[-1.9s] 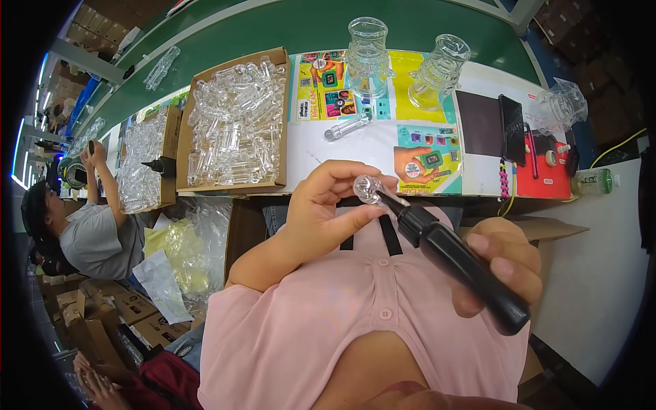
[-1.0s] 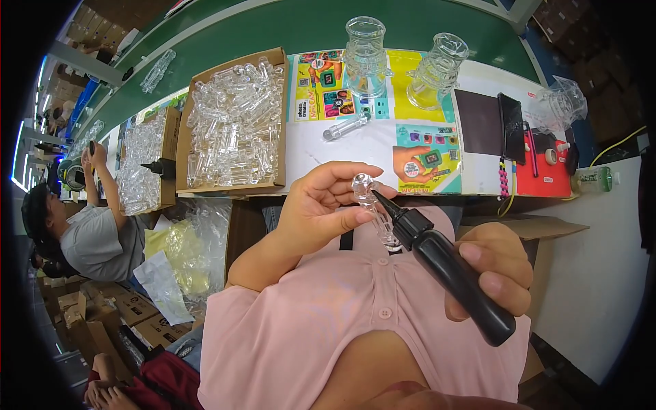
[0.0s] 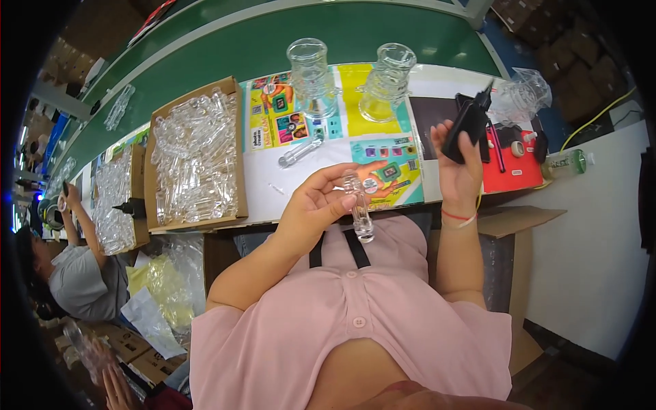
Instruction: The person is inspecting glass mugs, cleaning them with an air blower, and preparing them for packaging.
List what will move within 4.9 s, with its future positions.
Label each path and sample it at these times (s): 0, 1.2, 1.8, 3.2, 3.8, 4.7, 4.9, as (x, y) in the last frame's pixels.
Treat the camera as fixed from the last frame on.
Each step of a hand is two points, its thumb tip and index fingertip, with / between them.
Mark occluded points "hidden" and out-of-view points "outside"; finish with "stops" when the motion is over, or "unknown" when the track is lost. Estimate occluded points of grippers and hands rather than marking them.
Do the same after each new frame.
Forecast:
black squeeze bottle with nozzle: (467, 127) (446, 126) stops
small clear glass handle piece: (359, 207) (430, 179) (430, 198) (411, 209) (400, 214) hidden hidden
large clear glass mug body: (386, 83) (382, 85) (384, 155) (316, 168) (330, 172) (391, 350) (383, 284)
left hand: (353, 198)/(355, 169) (385, 120)/(352, 98) (392, 226)/(363, 145) (348, 260)/(349, 169) (355, 263)/(317, 171) (355, 325)/(396, 307) (358, 305)/(382, 252)
right hand: (465, 135)/(460, 120) (448, 171)/(453, 148) (448, 197)/(447, 167) (432, 205)/(420, 164) (403, 224)/(414, 184) (447, 313)/(387, 308) (382, 268)/(349, 240)

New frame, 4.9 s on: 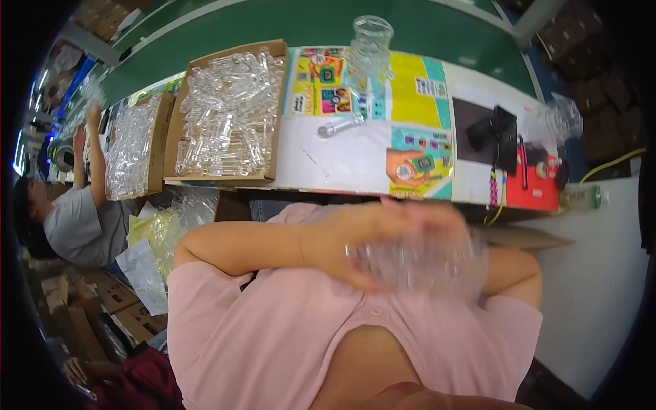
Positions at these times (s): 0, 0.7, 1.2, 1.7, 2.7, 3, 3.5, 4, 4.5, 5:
small clear glass handle piece: hidden (404, 191) hidden hidden (275, 207) (267, 206) (271, 203) (288, 205) (317, 231) (323, 225)
large clear glass mug body: (420, 264) (333, 222) (397, 300) (401, 330) (286, 164) (278, 162) (312, 163) (337, 171) (372, 218) (394, 334)
small clear glass handle piece: (340, 125) (340, 125) (340, 125) (340, 125) (340, 125) (345, 126) (379, 182) (385, 199) (394, 207) (405, 216)
left hand: (379, 286)/(416, 235) (341, 263)/(347, 166) (364, 286)/(407, 235) (362, 322)/(431, 280) (264, 194)/(281, 148) (256, 186)/(271, 145) (308, 216)/(292, 147) (329, 227)/(318, 153) (346, 264)/(363, 198) (358, 329)/(421, 295)
right hand: (417, 250)/(386, 218) (413, 204)/(405, 175) (447, 306)/(386, 270) (419, 326)/(382, 291) (331, 196)/(314, 159) (359, 125)/(360, 104) (378, 188)/(373, 162) (380, 206)/(378, 176) (456, 194)/(390, 155) (437, 337)/(373, 313)

